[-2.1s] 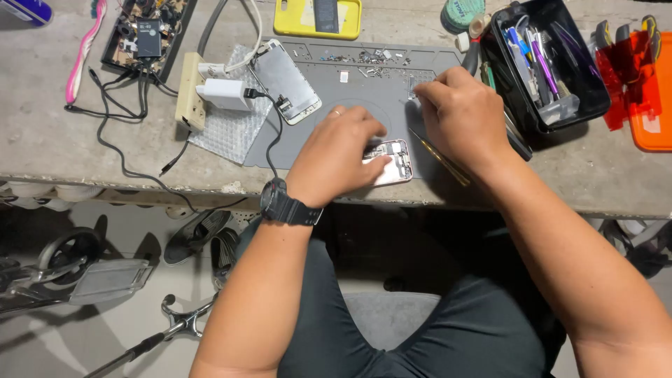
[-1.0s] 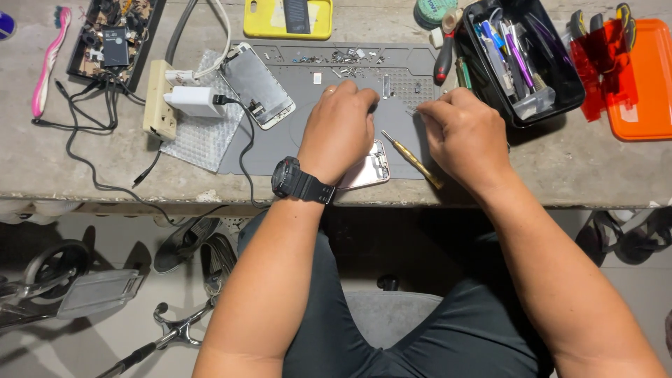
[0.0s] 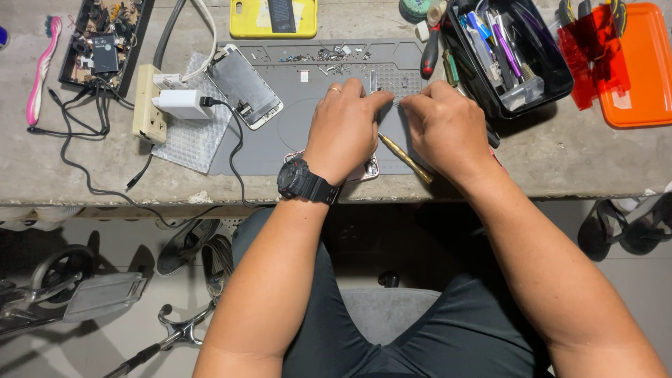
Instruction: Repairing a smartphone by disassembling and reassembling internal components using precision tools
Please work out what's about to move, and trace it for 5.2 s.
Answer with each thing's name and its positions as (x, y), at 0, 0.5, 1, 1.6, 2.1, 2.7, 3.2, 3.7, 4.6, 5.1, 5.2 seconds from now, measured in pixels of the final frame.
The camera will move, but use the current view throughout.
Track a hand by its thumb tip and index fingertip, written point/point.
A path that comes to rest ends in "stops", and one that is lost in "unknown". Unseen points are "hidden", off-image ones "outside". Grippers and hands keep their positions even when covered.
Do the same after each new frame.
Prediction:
metal tweezers: (399, 102) (402, 104) (424, 103) (424, 101) (427, 102) (378, 137) (374, 140) (374, 141) (375, 146) stops
left hand: (367, 112)/(389, 98) (369, 112)/(390, 103) (365, 110)/(387, 97) (370, 114)/(391, 104) (375, 116)/(395, 98) (334, 132)/(343, 124) (340, 151)/(345, 140) (350, 154)/(352, 146) (351, 153)/(353, 146) (352, 149)/(354, 144) (356, 148)/(353, 145)
right hand: (413, 110)/(404, 107) (417, 112)/(411, 107) (434, 108)/(425, 103) (433, 106)/(426, 101) (434, 105)/(429, 96) (390, 142)/(384, 135) (389, 146)/(389, 148) (389, 153)/(393, 155) (390, 151)/(388, 154) (390, 151)/(382, 151) (389, 150)/(383, 151)

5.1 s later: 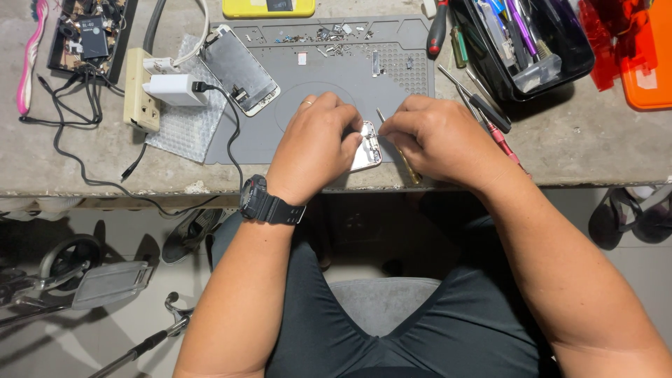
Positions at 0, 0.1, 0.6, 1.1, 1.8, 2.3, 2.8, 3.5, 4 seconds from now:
opened pink phone housing: (358, 154) (358, 154) (359, 154) (363, 154) (362, 154) (362, 154) (361, 155) (340, 155) (340, 155)
metal tweezers: (377, 133) (376, 133) (376, 135) (378, 134) (379, 133) (383, 128) (425, 94) (422, 93) (428, 95)
left hand: (355, 136)/(356, 131) (358, 134)/(355, 131) (362, 131)/(357, 127) (361, 130)/(357, 126) (362, 130)/(358, 127) (362, 129)/(358, 127) (357, 127)/(360, 128) (387, 100)/(384, 100) (404, 99)/(397, 107)
right hand: (394, 138)/(386, 137) (393, 136)/(387, 138) (394, 134)/(393, 141) (397, 136)/(386, 138) (395, 137)/(385, 136) (398, 135)/(390, 131) (438, 98)/(430, 93) (432, 95)/(426, 89) (441, 97)/(436, 92)

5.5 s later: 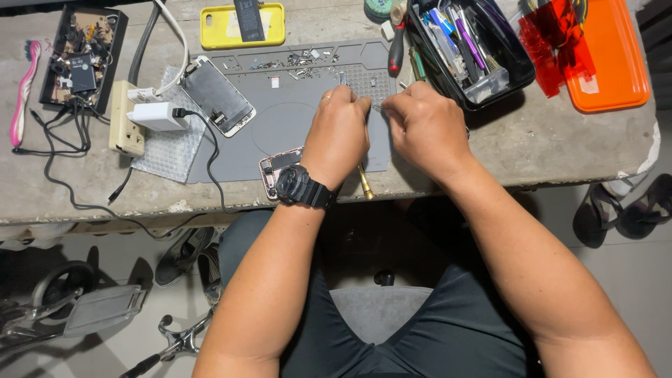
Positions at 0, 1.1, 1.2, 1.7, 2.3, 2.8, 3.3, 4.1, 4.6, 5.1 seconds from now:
opened pink phone housing: (291, 165) (291, 165) (291, 165) (291, 165) (291, 165) (279, 164) (286, 164) (286, 161) (272, 167) (258, 169)
metal tweezers: (379, 108) (390, 104) (389, 104) (383, 128) (358, 150) (369, 131) (371, 114) (407, 134) (370, 120) (355, 112)
gold precision screwdriver: (364, 181) (364, 181) (364, 181) (364, 181) (364, 181) (364, 181) (364, 181) (405, 125) hidden hidden
left hand: (360, 110)/(369, 102) (360, 113)/(373, 105) (359, 112)/(371, 105) (310, 110)/(321, 99) (302, 146)/(308, 130) (320, 186)/(315, 140) (325, 193)/(315, 140) (320, 191)/(313, 137) (318, 187)/(310, 136) (315, 183)/(305, 126)
right hand: (392, 110)/(386, 108) (403, 106)/(396, 105) (402, 107)/(396, 104) (385, 131)/(375, 124) (364, 157)/(363, 147) (383, 135)/(377, 125) (381, 125)/(380, 111) (416, 139)/(423, 126) (379, 119)/(359, 111) (346, 115)/(347, 94)

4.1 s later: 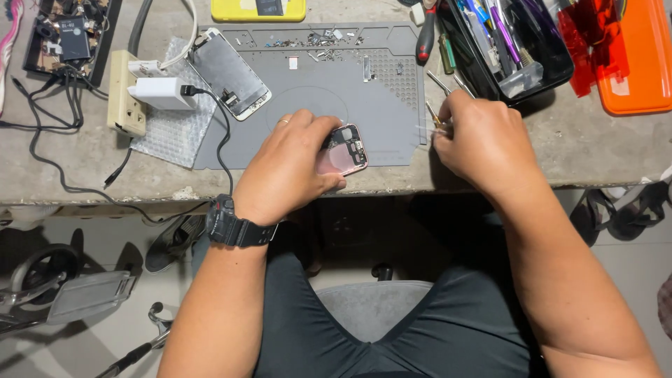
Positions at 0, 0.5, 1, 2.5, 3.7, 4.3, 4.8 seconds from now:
opened pink phone housing: (332, 155) (321, 160) (311, 161) (304, 160) (333, 160) (338, 163) (338, 163)
metal tweezers: (432, 129) (401, 113) (390, 104) (391, 93) (407, 88) stops
left hand: (340, 186)/(335, 127) (339, 181)/(332, 126) (336, 177)/(329, 115) (339, 180)/(331, 112) (340, 145)/(341, 124) stops
right hand: (441, 135)/(449, 122) (410, 112)/(390, 103) (382, 106)/(382, 83) (374, 106)/(388, 91) (383, 96)/(404, 85) (383, 91)/(401, 78) (380, 93)/(398, 78)

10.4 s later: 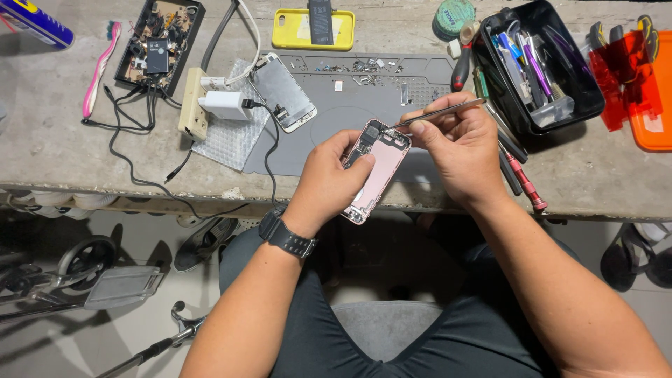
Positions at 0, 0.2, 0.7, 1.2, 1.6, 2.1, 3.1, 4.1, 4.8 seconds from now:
opened pink phone housing: (374, 172) (373, 172) (370, 175) (364, 175) (363, 169) (366, 166) (363, 175) (356, 178) (357, 173)
metal tweezers: (438, 113) (438, 114) (434, 118) (432, 118) (433, 118) (429, 120) (428, 121) (425, 121) (419, 124)
left hand: (370, 157)/(373, 140) (370, 158)/(372, 142) (372, 148)/(373, 146) (369, 143)/(369, 148) (367, 143)/(358, 137) (369, 147)/(356, 131) (367, 146)/(365, 144) (359, 148)/(360, 159) (357, 151)/(345, 157)
right hand: (416, 121)/(431, 108) (415, 122)/(430, 107) (413, 124)/(428, 110) (411, 128)/(425, 113) (414, 127)/(427, 113) (410, 128)/(423, 114) (409, 128)/(423, 114) (409, 128)/(423, 115) (401, 132)/(413, 119)

